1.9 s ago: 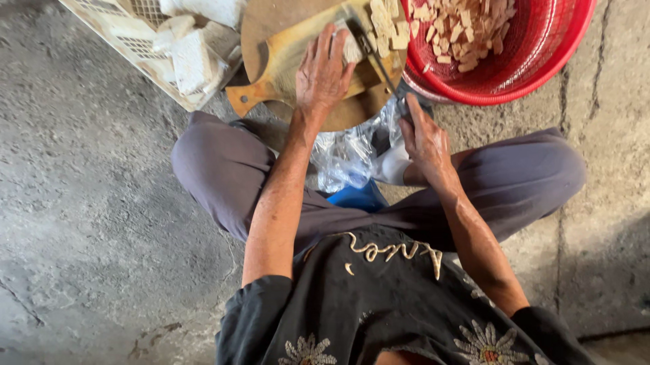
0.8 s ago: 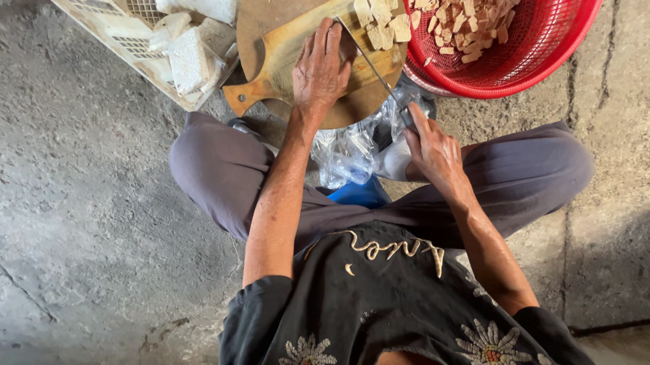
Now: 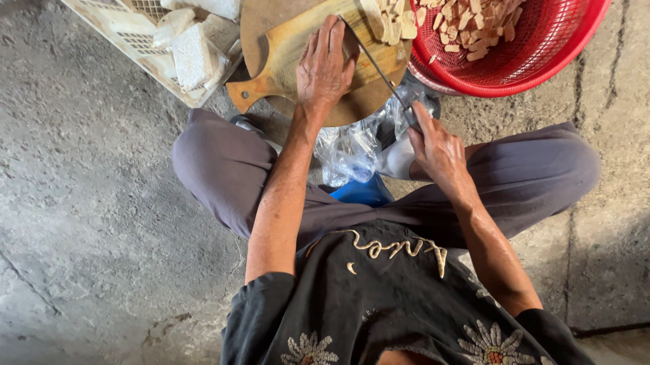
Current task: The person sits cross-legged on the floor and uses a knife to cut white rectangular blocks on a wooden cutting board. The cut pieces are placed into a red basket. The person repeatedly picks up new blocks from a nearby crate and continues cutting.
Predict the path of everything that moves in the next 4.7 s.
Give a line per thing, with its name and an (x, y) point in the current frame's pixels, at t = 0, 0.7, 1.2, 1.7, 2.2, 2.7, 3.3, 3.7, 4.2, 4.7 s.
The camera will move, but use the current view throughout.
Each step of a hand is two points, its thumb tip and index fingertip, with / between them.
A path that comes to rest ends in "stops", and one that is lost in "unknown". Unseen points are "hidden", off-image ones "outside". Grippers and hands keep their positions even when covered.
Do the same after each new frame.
kitchen knife with dark handle: (380, 71) (414, 62) (384, 73) (373, 69) (390, 58) (364, 55) (380, 75) (364, 60) (389, 74) (361, 60)
left hand: (353, 57)/(341, 21) (351, 50)/(343, 24) (341, 52)/(337, 23) stops
right hand: (408, 129)/(416, 100) (429, 112)/(439, 87) (407, 133)/(416, 104) (395, 123)/(405, 93) (412, 126)/(421, 96) (389, 109)/(396, 79) (412, 137)/(420, 108) (391, 116)/(398, 86) (415, 139)/(424, 111) (385, 112)/(392, 83)

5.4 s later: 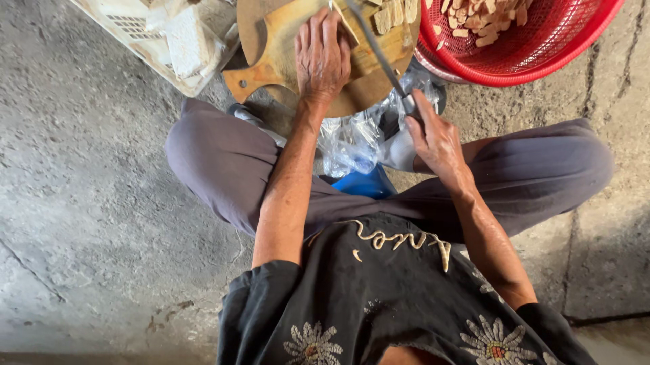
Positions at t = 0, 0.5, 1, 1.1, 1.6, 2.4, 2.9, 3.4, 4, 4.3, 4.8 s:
kitchen knife with dark handle: (382, 59) (367, 57) (358, 57) (354, 48) (352, 66) (423, 36) (484, 25) (424, 20) (395, 23) (400, 24) (431, 27)
small white tempeh block: (341, 23) (335, 22) (315, 8) (315, 8) (315, 8) hidden hidden hidden hidden hidden hidden
large white tempeh block: (185, 42) (185, 42) (185, 42) (185, 42) (185, 42) (185, 42) (185, 42) (185, 42) (191, 21) (202, 25) (373, 7)
left hand: (341, 36)/(336, 10) (341, 37)/(338, 14) (304, 14)/(305, 7) (298, 16)/(298, 13) (290, 13)/(291, 13) (298, 13)/(298, 14) (300, 9)/(297, 14) (301, 7)/(303, 8) (191, 27)/(157, 8) (198, 34)/(161, 18) (348, 13)/outside
right hand: (409, 119)/(417, 89) (393, 112)/(399, 82) (390, 117)/(397, 88) (382, 110)/(390, 79) (382, 124)/(388, 95) (430, 98)/(446, 67) (469, 75)/(482, 54) (439, 89)/(456, 61) (419, 93)/(428, 64) (424, 94)/(433, 65) (442, 89)/(445, 61)

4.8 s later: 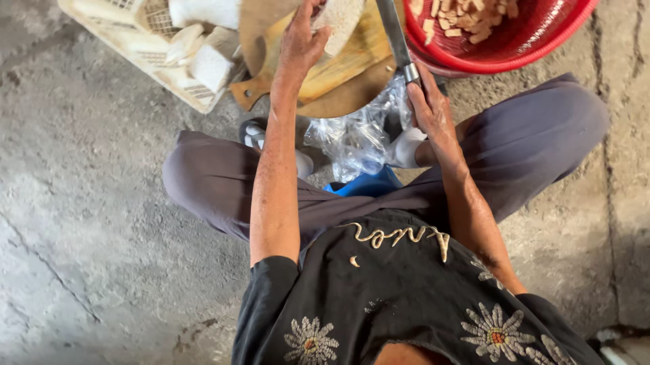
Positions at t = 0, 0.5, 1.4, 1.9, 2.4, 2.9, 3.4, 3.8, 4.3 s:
kitchen knife with dark handle: (394, 32) (391, 29) (351, 45) (339, 30) (400, 38) (397, 30) (387, 43) (385, 45) (379, 29)
left hand: (324, 29)/(321, 4) (300, 18)/outside (311, 36)/(306, 6) (315, 36)/(306, 3) (317, 50)/(334, 4) (348, 51)/outside (355, 45)/outside (350, 47)/outside (351, 41)/outside
right hand: (411, 87)/(414, 62) (407, 81)/(418, 55) (384, 93)/(387, 60) (370, 78)/(371, 48) (419, 99)/(428, 72) (409, 89)/(420, 59) (414, 105)/(423, 75) (411, 111)/(420, 80) (398, 84)/(408, 54)

